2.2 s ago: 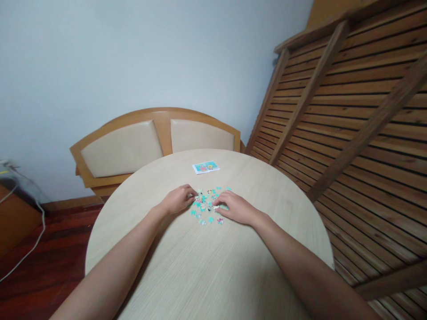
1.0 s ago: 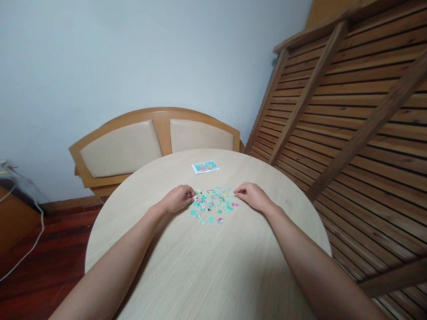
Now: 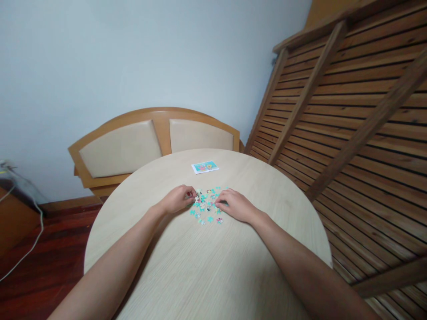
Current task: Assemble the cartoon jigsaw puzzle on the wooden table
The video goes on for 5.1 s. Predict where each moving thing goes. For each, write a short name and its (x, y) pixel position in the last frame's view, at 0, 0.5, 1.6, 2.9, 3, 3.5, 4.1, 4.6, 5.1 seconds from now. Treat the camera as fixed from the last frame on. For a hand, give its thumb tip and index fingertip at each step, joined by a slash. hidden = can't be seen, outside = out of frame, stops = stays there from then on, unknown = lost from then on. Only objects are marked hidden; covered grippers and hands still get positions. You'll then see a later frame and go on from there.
left hand: (194, 199)/(196, 199) (190, 194)/(192, 193) (186, 195)/(188, 195) (202, 207)/(203, 205) (202, 207)/(203, 205) (203, 209)/(204, 207) (200, 206)/(201, 208) (198, 214)/(199, 217) (197, 210)/(204, 210)
right hand: (216, 204)/(215, 206) (236, 189)/(233, 190) (238, 194)/(236, 194) (211, 205)/(210, 204) (213, 203)/(212, 204) (218, 200)/(218, 202) (208, 206)/(207, 205) (212, 200)/(209, 199) (211, 199)/(206, 198)

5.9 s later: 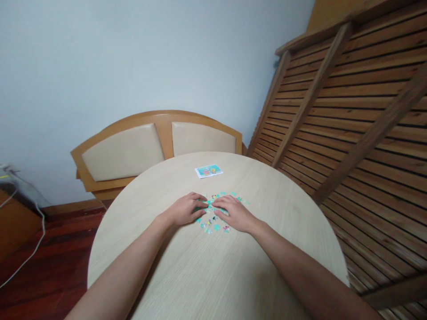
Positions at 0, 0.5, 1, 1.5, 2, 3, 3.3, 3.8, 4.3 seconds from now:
left hand: (206, 212)/(210, 208) (212, 219)/(216, 211) (212, 219)/(214, 204) (214, 222)/(216, 203) (212, 230)/(213, 204) (213, 216)/(211, 199) stops
right hand: (215, 211)/(210, 207) (219, 219)/(214, 208) (222, 218)/(216, 206) (224, 220)/(217, 217) (222, 225)/(213, 215) (223, 228)/(215, 221) (222, 223)/(215, 218) (222, 224)/(216, 220) (222, 229)/(215, 226)

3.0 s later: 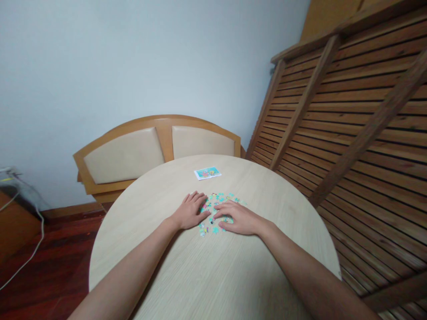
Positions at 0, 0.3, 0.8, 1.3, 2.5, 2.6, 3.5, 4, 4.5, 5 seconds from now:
left hand: (210, 214)/(209, 199) (211, 217)/(210, 198) (208, 217)/(209, 199) (210, 216)/(209, 200) (209, 213)/(207, 197) (211, 215)/(209, 198) (206, 206)/(208, 196) (206, 220)/(205, 197) (206, 218)/(205, 196) (205, 208)/(205, 196)
right hand: (220, 226)/(213, 219) (219, 221)/(213, 216) (219, 221)/(214, 219) (219, 226)/(212, 224) (218, 218)/(219, 199) (217, 222)/(216, 201) (218, 214)/(217, 199) (209, 230)/(210, 204) (210, 221)/(213, 200) (204, 216)/(213, 198)

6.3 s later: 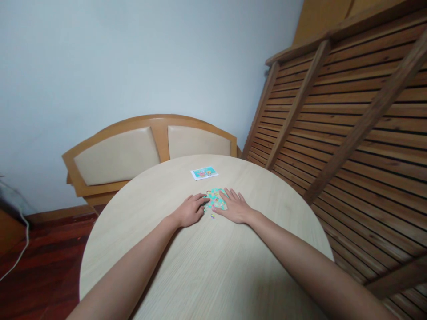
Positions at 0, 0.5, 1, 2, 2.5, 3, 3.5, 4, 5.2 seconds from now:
left hand: (203, 208)/(210, 201) (205, 214)/(206, 198) (201, 209)/(197, 194) (198, 206)/(204, 207) (200, 208)/(202, 207) (197, 206)/(199, 205) (194, 208)/(196, 203) (199, 207)/(200, 206) (205, 206)/(203, 197)
right hand: (212, 209)/(220, 192) (215, 204)/(222, 191) (210, 218)/(209, 201) (209, 220)/(205, 208) (209, 219)/(204, 208) (209, 219)/(203, 214) (211, 217)/(207, 204) (217, 219)/(212, 205) (230, 207)/(226, 206)

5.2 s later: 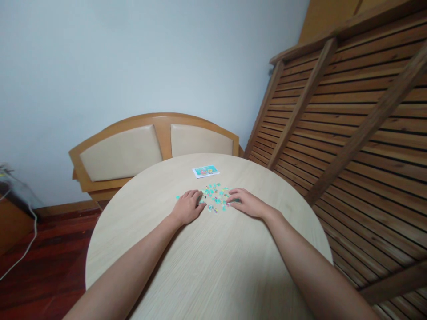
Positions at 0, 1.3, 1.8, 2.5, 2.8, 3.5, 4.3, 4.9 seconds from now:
pink and white jigsaw piece: (211, 209) (214, 222) (209, 225) (209, 225) (209, 225) (208, 219) stops
left hand: (206, 204)/(204, 195) (197, 201)/(199, 193) (195, 205)/(193, 192) (193, 200)/(194, 197) (197, 202)/(196, 196) (209, 214)/(208, 198) stops
right hand: (229, 205)/(226, 203) (215, 226)/(216, 223) (215, 218)/(210, 209) (224, 208)/(221, 203) (225, 207)/(221, 200) (225, 202)/(223, 194) (219, 209)/(219, 208) (228, 204)/(225, 202)

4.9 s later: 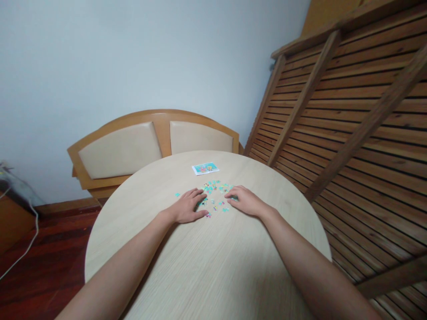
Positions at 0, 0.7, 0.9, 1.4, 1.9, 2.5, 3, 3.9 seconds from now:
left hand: (207, 213)/(207, 196) (208, 211)/(207, 194) (208, 211)/(207, 194) (210, 217)/(210, 196) (211, 220)/(210, 197) (211, 219)/(211, 198) (203, 212)/(203, 191) (202, 206)/(199, 188)
right hand: (228, 200)/(224, 199) (224, 206)/(223, 204) (220, 201)/(215, 201) (213, 206)/(211, 206) (212, 210)/(209, 209) (213, 211)/(210, 211) (231, 198)/(227, 193) (242, 192)/(243, 194)

